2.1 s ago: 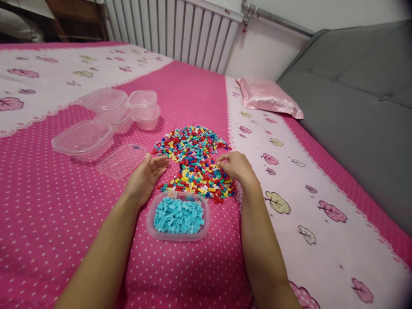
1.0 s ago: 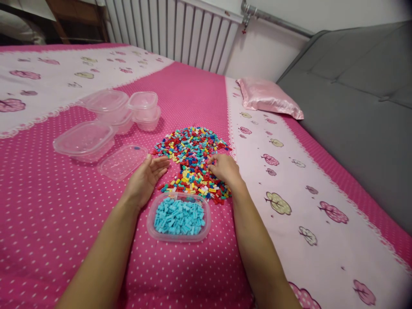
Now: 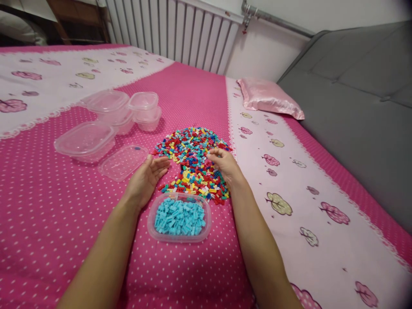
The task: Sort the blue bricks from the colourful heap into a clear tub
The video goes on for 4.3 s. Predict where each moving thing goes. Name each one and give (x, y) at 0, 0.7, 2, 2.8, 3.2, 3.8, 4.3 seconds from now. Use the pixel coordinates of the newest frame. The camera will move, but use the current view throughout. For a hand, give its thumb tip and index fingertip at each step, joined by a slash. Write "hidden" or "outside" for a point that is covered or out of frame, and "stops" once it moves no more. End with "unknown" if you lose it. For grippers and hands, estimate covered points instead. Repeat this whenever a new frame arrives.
right hand: (207, 155)/(209, 154) (197, 167)/(198, 164) (221, 146)/(219, 144) (215, 147)/(211, 148) (211, 150)/(210, 149) (204, 163)/(201, 160) (205, 163)/(204, 163)

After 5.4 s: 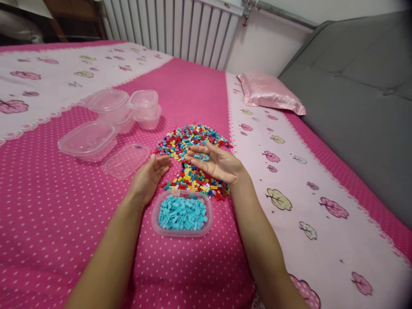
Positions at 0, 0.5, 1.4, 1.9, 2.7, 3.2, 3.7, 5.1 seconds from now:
right hand: (204, 142)/(195, 148) (174, 198)/(162, 199) (206, 212)/(199, 215) (201, 160)/(199, 151) (205, 166)/(194, 166) (213, 162)/(205, 163) (206, 159)/(202, 157) (205, 158)/(199, 159)

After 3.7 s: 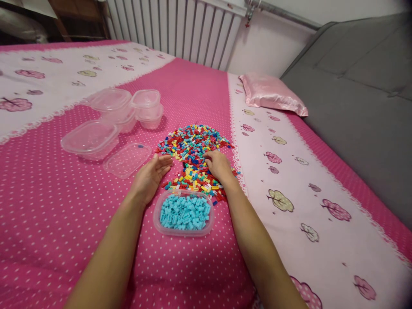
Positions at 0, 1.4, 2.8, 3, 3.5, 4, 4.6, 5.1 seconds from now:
right hand: (207, 159)/(203, 157) (206, 158)/(200, 158) (211, 147)/(210, 148) (215, 148)/(213, 147) (205, 158)/(198, 156) (208, 157)/(202, 153) (206, 159)/(206, 156) (217, 144)/(214, 146)

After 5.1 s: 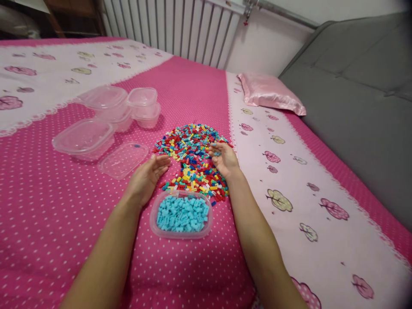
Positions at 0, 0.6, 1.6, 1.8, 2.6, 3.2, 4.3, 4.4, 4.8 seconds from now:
small handful of light blue bricks: (217, 154) hidden (207, 159) (206, 155) (175, 188) hidden hidden hidden hidden
right hand: (216, 144)/(212, 145) (200, 161)/(198, 158) (202, 152)/(203, 153) (206, 151)/(205, 147) (167, 172)/(160, 190) (189, 161)/(188, 150) (197, 160)/(192, 153) (196, 162)/(189, 154) (211, 160)/(205, 158)

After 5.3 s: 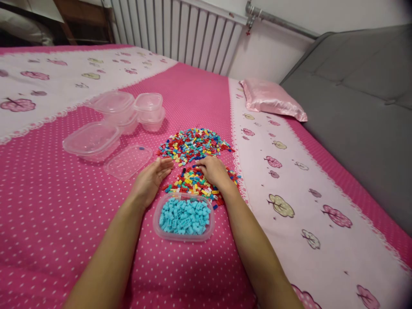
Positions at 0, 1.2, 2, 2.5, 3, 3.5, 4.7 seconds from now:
right hand: (199, 166)/(195, 165) (216, 155)/(214, 153) (209, 160)/(203, 158) (219, 149)/(218, 149) (216, 152)/(212, 151) (208, 161)/(208, 159) (237, 145)/(237, 144)

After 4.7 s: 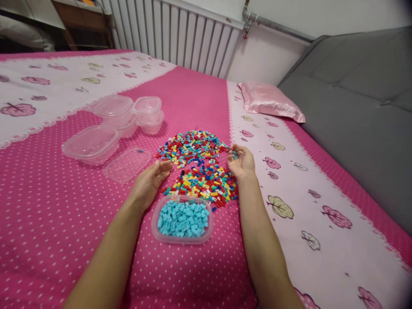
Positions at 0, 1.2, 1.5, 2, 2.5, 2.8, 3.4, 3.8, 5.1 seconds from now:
small handful of light blue bricks: (235, 155) (234, 155) (234, 155) hidden hidden hidden hidden hidden (183, 184)
right hand: (236, 147)/(236, 146) (225, 153)/(227, 159) (237, 150)/(236, 149) (219, 158)/(214, 156) (218, 160)/(215, 156) (218, 160)/(216, 161) (216, 163)/(215, 160) (221, 150)/(223, 155) (180, 162)/(167, 179)

